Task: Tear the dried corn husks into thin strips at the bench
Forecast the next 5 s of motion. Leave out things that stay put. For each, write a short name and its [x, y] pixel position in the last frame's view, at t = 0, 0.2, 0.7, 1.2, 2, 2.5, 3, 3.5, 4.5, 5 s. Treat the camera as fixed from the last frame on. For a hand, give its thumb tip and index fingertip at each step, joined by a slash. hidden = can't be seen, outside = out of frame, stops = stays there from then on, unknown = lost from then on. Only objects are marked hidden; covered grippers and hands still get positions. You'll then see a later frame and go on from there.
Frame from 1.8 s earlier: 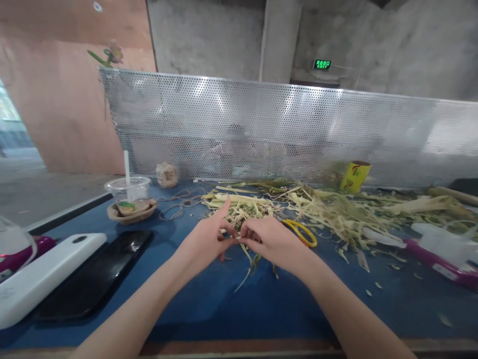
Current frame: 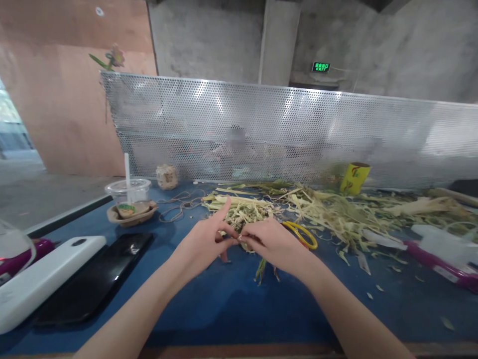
red and yellow handled scissors: [297, 233] [297, 233] [297, 233] [293, 232] [289, 230] [321, 214] [268, 247] [265, 248] [257, 246] [306, 204]
pale dried corn husk strip: [240, 239] [238, 233] [238, 234] [232, 228] [232, 218] [230, 205] [226, 204] [227, 206] [227, 207] [228, 213]
left hand: [237, 239]/[232, 197] [235, 233]/[234, 197] [232, 238]/[236, 197] [234, 226]/[227, 192] [238, 220]/[232, 198] [230, 213]/[227, 198] [223, 210]/[224, 200] [227, 210]/[226, 198] [230, 211]/[227, 204] [232, 213]/[227, 201]
right hand: [245, 236]/[248, 249] [244, 234]/[242, 239] [246, 237]/[243, 241] [266, 213]/[258, 216] [292, 229]/[293, 222] [313, 213]/[329, 214] [267, 254]/[280, 254] [264, 254]/[278, 254] [258, 253]/[269, 250] [302, 211]/[308, 224]

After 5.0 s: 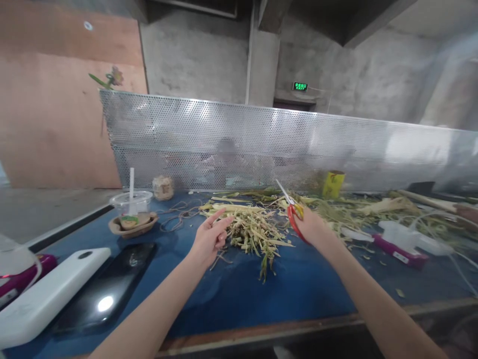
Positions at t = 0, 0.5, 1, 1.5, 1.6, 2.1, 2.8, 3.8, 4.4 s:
red and yellow handled scissors: [293, 207] [293, 237] [298, 235] stops
pale dried corn husk strip: [229, 218] [235, 223] [233, 222] [239, 226] [241, 229] [245, 221] [248, 227] [251, 239] [251, 236]
left hand: [234, 218]/[227, 208] [237, 220]/[227, 206] [237, 219]/[227, 208] [241, 223]/[233, 212] [243, 226]/[236, 212] [238, 225]/[235, 203] [241, 232]/[246, 212] [245, 239]/[241, 207] [246, 239]/[246, 208]
right hand: [290, 214]/[296, 225] [289, 226]/[290, 222] [257, 248]/[257, 250] [276, 217]/[274, 217] [270, 234]/[271, 235] [261, 221]/[255, 224] [261, 229]/[257, 238] [250, 242]/[246, 238] [250, 239]/[247, 242]

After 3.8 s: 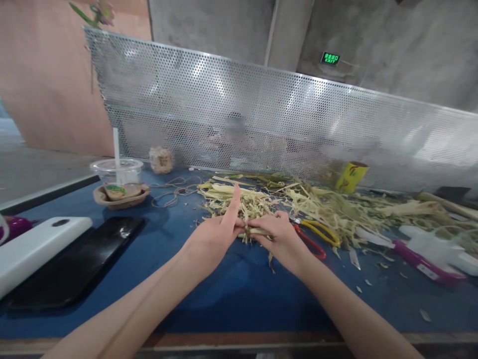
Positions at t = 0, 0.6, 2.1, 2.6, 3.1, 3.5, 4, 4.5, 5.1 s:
left hand: [243, 229]/[243, 190] [244, 230]/[248, 193] [248, 225]/[226, 174] [245, 224]/[220, 171] [249, 225]/[233, 174] [250, 220]/[221, 172] [252, 228]/[233, 190] [247, 217]/[217, 189] [248, 218]/[219, 191]
right hand: [249, 232]/[245, 228] [249, 229]/[245, 232] [252, 226]/[251, 222] [253, 227]/[251, 224] [254, 226]/[253, 226] [251, 232]/[251, 233] [251, 236]/[249, 234] [256, 222]/[246, 228] [253, 225]/[246, 235]

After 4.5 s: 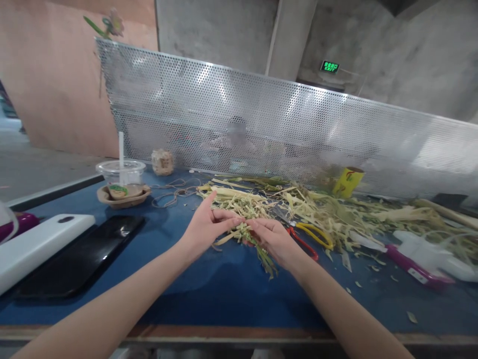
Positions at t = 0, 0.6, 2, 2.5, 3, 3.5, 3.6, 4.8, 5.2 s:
pale dried corn husk strip: [240, 231] [240, 231] [238, 226] [239, 222] [239, 217] [239, 219] [239, 219] [243, 225] [242, 226]
left hand: [241, 218]/[215, 191] [242, 219]/[216, 193] [238, 218]/[206, 178] [235, 215]/[204, 186] stops
right hand: [249, 222]/[240, 228] [246, 225]/[240, 234] [246, 224]/[240, 231] [254, 217]/[251, 226] [265, 204]/[255, 209] [263, 208]/[253, 216] [260, 213]/[260, 217] [269, 206]/[260, 207] [267, 206]/[256, 210]

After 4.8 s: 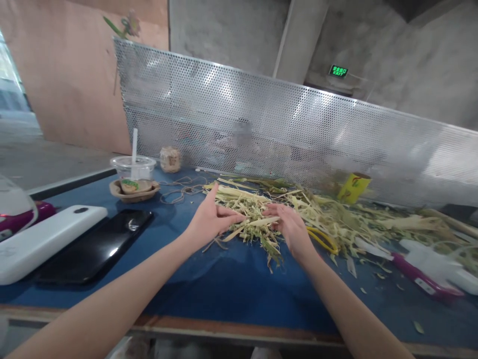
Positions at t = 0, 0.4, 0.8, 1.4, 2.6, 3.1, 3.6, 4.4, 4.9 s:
pale dried corn husk strip: [249, 224] [249, 225] [257, 252] [221, 188] [214, 181] [214, 183] [213, 182] [214, 184] [215, 185]
short piece of brown twine: [217, 242] [217, 242] [217, 242] [217, 242] [217, 242] [212, 241] [208, 238] [212, 239] [211, 243]
left hand: [244, 217]/[214, 183] [246, 218]/[214, 185] [257, 241]/[235, 201] [216, 187]/[195, 177] [209, 180]/[184, 167] [209, 181]/[185, 168] [207, 181]/[184, 168] [208, 182]/[187, 169] [210, 184]/[190, 171]
right hand: [276, 206]/[267, 207] [275, 206]/[263, 211] [274, 208]/[263, 215] [233, 245]/[232, 244] [211, 223]/[210, 223] [211, 232]/[209, 227] [220, 224]/[212, 222] [221, 219]/[217, 222] [234, 227]/[226, 233]

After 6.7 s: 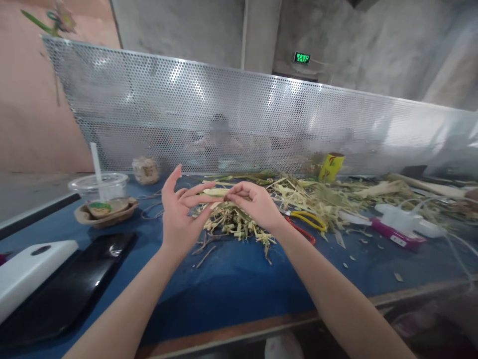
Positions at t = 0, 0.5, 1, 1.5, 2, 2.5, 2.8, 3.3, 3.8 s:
pale dried corn husk strip: [218, 192] [221, 193] [222, 194] [216, 204] [217, 206] [216, 208] [217, 207] [225, 205] [231, 210]
right hand: [229, 197]/[228, 198] [229, 197]/[229, 197] [228, 200]/[230, 204] [218, 216]/[217, 203] [222, 215]/[217, 223] [224, 216]/[218, 224] [223, 210]/[222, 214] [231, 207]/[232, 209] [238, 213]/[240, 213]

